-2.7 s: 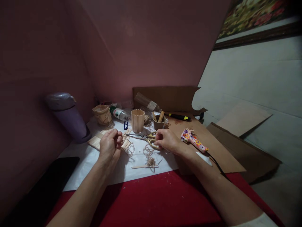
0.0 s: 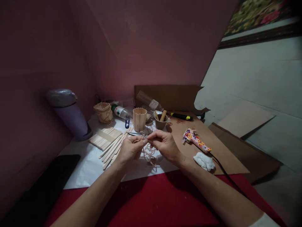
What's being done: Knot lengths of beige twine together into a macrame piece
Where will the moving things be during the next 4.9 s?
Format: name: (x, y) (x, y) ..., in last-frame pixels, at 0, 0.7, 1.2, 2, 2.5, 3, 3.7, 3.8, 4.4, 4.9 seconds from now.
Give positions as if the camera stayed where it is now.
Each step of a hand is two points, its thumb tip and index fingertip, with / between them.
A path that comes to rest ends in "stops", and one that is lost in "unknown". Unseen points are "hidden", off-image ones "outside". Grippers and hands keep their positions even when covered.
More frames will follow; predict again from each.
right hand: (148, 140)/(147, 140) (147, 137)/(151, 140) (150, 133)/(147, 135) (147, 137)/(152, 144) (148, 135)/(155, 145) (150, 138)/(151, 141) (148, 139)/(149, 141) stops

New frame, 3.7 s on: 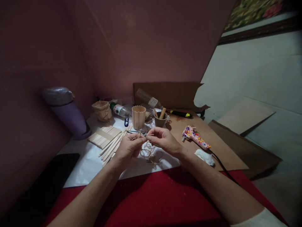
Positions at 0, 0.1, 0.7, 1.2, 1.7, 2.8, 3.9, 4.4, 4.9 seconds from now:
left hand: (147, 137)/(143, 142) (148, 137)/(143, 142) (147, 137)/(144, 144) (147, 137)/(145, 143) (146, 138)/(145, 139) (144, 135)/(136, 139) (144, 134)/(139, 137) (147, 136)/(144, 141) (143, 136)/(141, 138)
right hand: (146, 137)/(148, 138) (147, 137)/(149, 138) (147, 138)/(148, 139) (147, 138)/(148, 139) (147, 138)/(147, 139) (148, 135)/(147, 138) (144, 138)/(147, 139) (150, 130)/(149, 139) (148, 142)/(147, 142)

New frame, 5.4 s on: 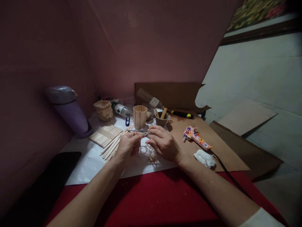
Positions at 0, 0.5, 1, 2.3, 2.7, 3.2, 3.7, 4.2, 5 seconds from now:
left hand: (145, 134)/(142, 137) (143, 133)/(137, 136) (142, 131)/(140, 134) (143, 134)/(136, 139) (144, 134)/(138, 138) (146, 135)/(141, 138) (145, 135)/(136, 140) (145, 134)/(137, 138) (152, 138)/(146, 141)
right hand: (147, 143)/(147, 139) (145, 147)/(147, 144) (144, 151)/(148, 148) (150, 140)/(150, 145) (149, 137)/(150, 140) (149, 137)/(147, 138) (149, 139)/(152, 142) (146, 136)/(149, 138) (148, 133)/(151, 137)

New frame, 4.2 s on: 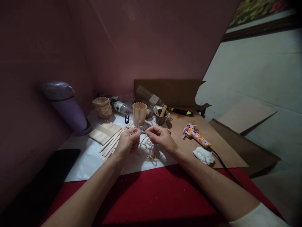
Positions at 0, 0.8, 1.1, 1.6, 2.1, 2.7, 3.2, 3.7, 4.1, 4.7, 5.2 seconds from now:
left hand: (144, 131)/(137, 136) (151, 136)/(146, 139) (151, 136)/(148, 136) (148, 134)/(143, 137) (143, 138)/(141, 141) (145, 131)/(142, 137) (141, 134)/(132, 138) (145, 133)/(140, 135) (150, 134)/(145, 140) (149, 135)/(142, 139) (144, 132)/(140, 135)

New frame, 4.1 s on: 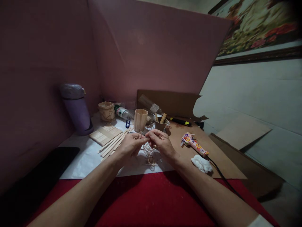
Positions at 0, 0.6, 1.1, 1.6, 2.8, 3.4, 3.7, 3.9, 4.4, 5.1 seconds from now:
left hand: (150, 136)/(144, 142) (149, 136)/(142, 140) (145, 134)/(141, 136) (149, 136)/(144, 139) (151, 136)/(144, 140) (147, 133)/(142, 136) (150, 134)/(146, 138) (150, 135)/(147, 140) (148, 141)/(144, 144) (147, 135)/(145, 139)

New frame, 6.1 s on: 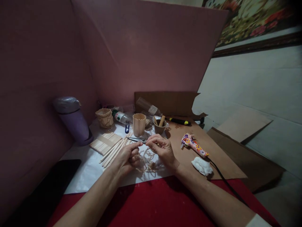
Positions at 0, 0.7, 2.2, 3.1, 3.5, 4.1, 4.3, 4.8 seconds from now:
beige twine: (146, 154) (148, 157) (148, 156) (145, 152) (147, 152) (148, 151) (146, 152) (152, 151)
left hand: (142, 142)/(142, 145) (149, 148)/(144, 154) (150, 146)/(145, 149) (140, 138)/(135, 141) (142, 138)/(141, 142) (147, 144)/(149, 149) (145, 141)/(145, 146) (148, 152)/(153, 148)
right hand: (148, 142)/(147, 146) (146, 142)/(145, 146) (146, 145)/(143, 144) (152, 136)/(149, 141) (148, 139)/(151, 143) (150, 140)/(150, 144) (147, 143)/(148, 147) (152, 136)/(152, 139)

